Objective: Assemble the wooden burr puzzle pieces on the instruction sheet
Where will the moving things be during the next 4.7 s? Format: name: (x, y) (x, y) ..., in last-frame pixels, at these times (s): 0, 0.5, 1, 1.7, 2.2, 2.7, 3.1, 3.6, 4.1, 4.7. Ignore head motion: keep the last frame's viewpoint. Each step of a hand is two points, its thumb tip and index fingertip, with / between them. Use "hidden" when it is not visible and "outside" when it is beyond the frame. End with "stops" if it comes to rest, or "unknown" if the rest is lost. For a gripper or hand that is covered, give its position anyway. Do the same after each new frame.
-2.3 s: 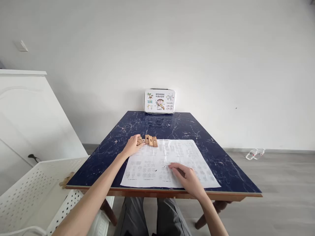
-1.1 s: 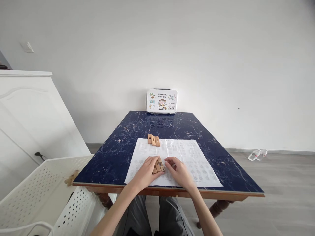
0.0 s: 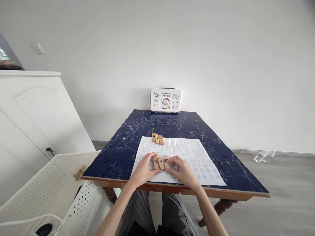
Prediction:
short notched wooden block: (166, 162) (167, 161) (168, 163) (170, 162) (162, 161) (158, 163) (158, 166) (158, 165) (152, 162) (155, 161)
left hand: (161, 171)/(158, 154) (161, 171)/(158, 153) (160, 170)/(158, 152) (161, 171)/(158, 155) (159, 166)/(155, 151) (159, 169)/(153, 148) (160, 175)/(154, 149) (158, 172)/(153, 149) stops
right hand: (167, 168)/(166, 165) (168, 167)/(168, 165) (168, 169)/(169, 156) (166, 168)/(170, 155) (165, 163)/(158, 151) (164, 166)/(147, 158) (166, 168)/(148, 167) (162, 169)/(145, 161) (160, 163)/(155, 161) (164, 165)/(164, 159)

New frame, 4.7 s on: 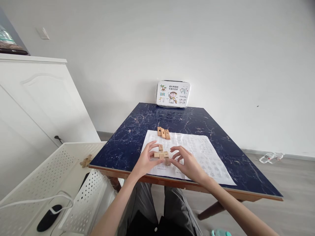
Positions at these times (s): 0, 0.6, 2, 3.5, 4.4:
short notched wooden block: (168, 162) (167, 153) (161, 153) stops
left hand: (164, 160)/(158, 142) (161, 155)/(157, 142) (162, 159)/(158, 143) (159, 160)/(157, 145) (163, 160)/(158, 144)
right hand: (170, 159)/(170, 153) (172, 157)/(169, 153) (159, 155)/(162, 157) (156, 153)/(159, 148) (160, 153)/(162, 154)

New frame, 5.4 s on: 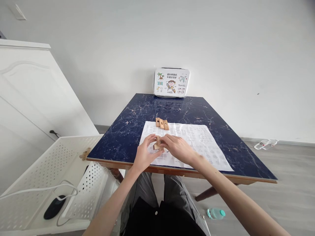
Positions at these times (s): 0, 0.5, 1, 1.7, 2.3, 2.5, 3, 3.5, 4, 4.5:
short notched wooden block: (158, 142) (159, 142) (159, 140) (159, 141) (159, 142) (160, 142) (161, 142) (204, 126) (212, 132) (212, 132)
short notched wooden block: (160, 144) (161, 144) (159, 146) (159, 145) (159, 144) (160, 144) (162, 143) (204, 126) (213, 132) (213, 132)
short notched wooden block: (157, 146) (157, 147) (157, 146) (157, 145) (157, 145) (158, 144) (160, 143) (204, 126) (212, 133) (212, 133)
left hand: (163, 152)/(156, 135) (164, 152)/(156, 135) (161, 150)/(154, 133) (161, 150)/(155, 134) (161, 150)/(156, 134) (161, 150)/(157, 134) (162, 149)/(156, 133) (161, 147)/(159, 140) (162, 147)/(162, 144) (163, 148)/(163, 144)
right hand: (161, 144)/(161, 145) (163, 145)/(162, 144) (165, 147)/(165, 148) (164, 141)/(166, 151) (166, 147)/(166, 145) (172, 145)/(164, 143) (169, 146)/(166, 143) (208, 131)/(209, 130) (199, 146)/(200, 140) (195, 148)/(194, 150)

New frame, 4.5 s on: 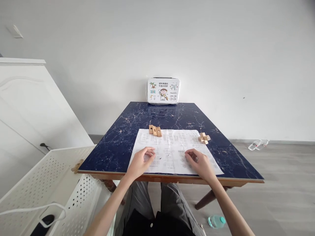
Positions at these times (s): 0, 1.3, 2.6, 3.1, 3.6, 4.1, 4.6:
flat notched wooden slat: (151, 129) (152, 129) (155, 145) (156, 147) (153, 144) (146, 136) (146, 137)
flat wooden slat with oval slot: (155, 130) (156, 131) (153, 153) (152, 153) (152, 153) (147, 154) (154, 146)
flat notched wooden slat with dark logo: (159, 132) (161, 133) (160, 156) (161, 158) (162, 155) stops
left hand: (155, 156)/(156, 152) (164, 137)/(159, 128) (152, 146)/(152, 143) (154, 147)/(150, 153) (148, 143)/(149, 150) (143, 141)/(145, 144) (144, 141)/(146, 144)
right hand: (187, 154)/(186, 156) (186, 152)/(185, 154) (184, 152)/(183, 154) (167, 157)/(164, 152) (167, 155)/(165, 152) (152, 157)/(150, 153) (157, 148)/(158, 148)

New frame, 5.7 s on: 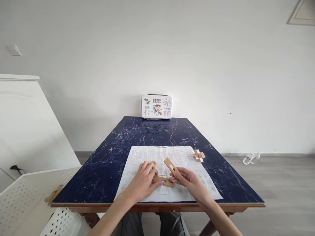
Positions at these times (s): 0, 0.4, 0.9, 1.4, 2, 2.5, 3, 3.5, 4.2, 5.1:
flat wooden slat with oval slot: (172, 168) (175, 163) (167, 162) (163, 163) (163, 163) (160, 168) (163, 162) (160, 166) (152, 175) (143, 168)
flat notched wooden slat with dark logo: (163, 182) (165, 179) (158, 166) (156, 170) (156, 170) (155, 170) (155, 168) (153, 172) (152, 172) (143, 165)
left hand: (163, 182)/(158, 179) (161, 172)/(157, 177) (155, 172)/(157, 171) (154, 174)/(157, 175) (153, 173)/(156, 174) (153, 173)/(157, 174) (153, 172)/(156, 174) (154, 174)/(156, 174) (152, 173)/(148, 174) (141, 167)/(139, 172)
right hand: (176, 172)/(171, 171) (180, 168)/(176, 167) (170, 169)/(168, 166) (169, 172)/(165, 168) (169, 172)/(165, 169) (167, 173)/(163, 172) (170, 168)/(170, 168) (169, 177)/(166, 175) (161, 186)/(157, 183) (154, 171)/(149, 166)

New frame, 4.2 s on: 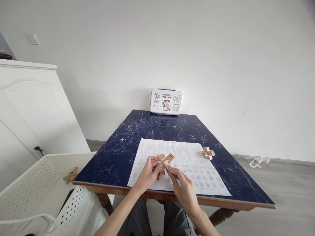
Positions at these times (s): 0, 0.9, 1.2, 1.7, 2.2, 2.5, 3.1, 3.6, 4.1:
flat notched wooden slat: (160, 157) (162, 156) (165, 157) (160, 155) (159, 157) (158, 158) (160, 158) (163, 159) (171, 158)
flat wooden slat with oval slot: (164, 164) (155, 157) (155, 157) (151, 155) (154, 157) (156, 158) (158, 160) (163, 161) (170, 161)
flat notched wooden slat with dark logo: (167, 160) (157, 153) (156, 153) (153, 152) (156, 151) (158, 152) (161, 153) (166, 155) (171, 157)
left hand: (164, 162)/(159, 163) (153, 156)/(150, 161) (153, 156)/(148, 160) (152, 155)/(151, 158) (155, 157)/(154, 161) (157, 158)/(156, 162) (159, 159)/(158, 162) (163, 159)/(165, 161) (167, 160)/(167, 167)
right hand: (172, 175)/(167, 172) (163, 161)/(159, 157) (167, 158)/(169, 162) (169, 159)/(165, 161) (166, 159)/(165, 161) (165, 159)/(164, 161) (167, 161)/(163, 162) (169, 160)/(166, 162) (177, 158)/(172, 157)

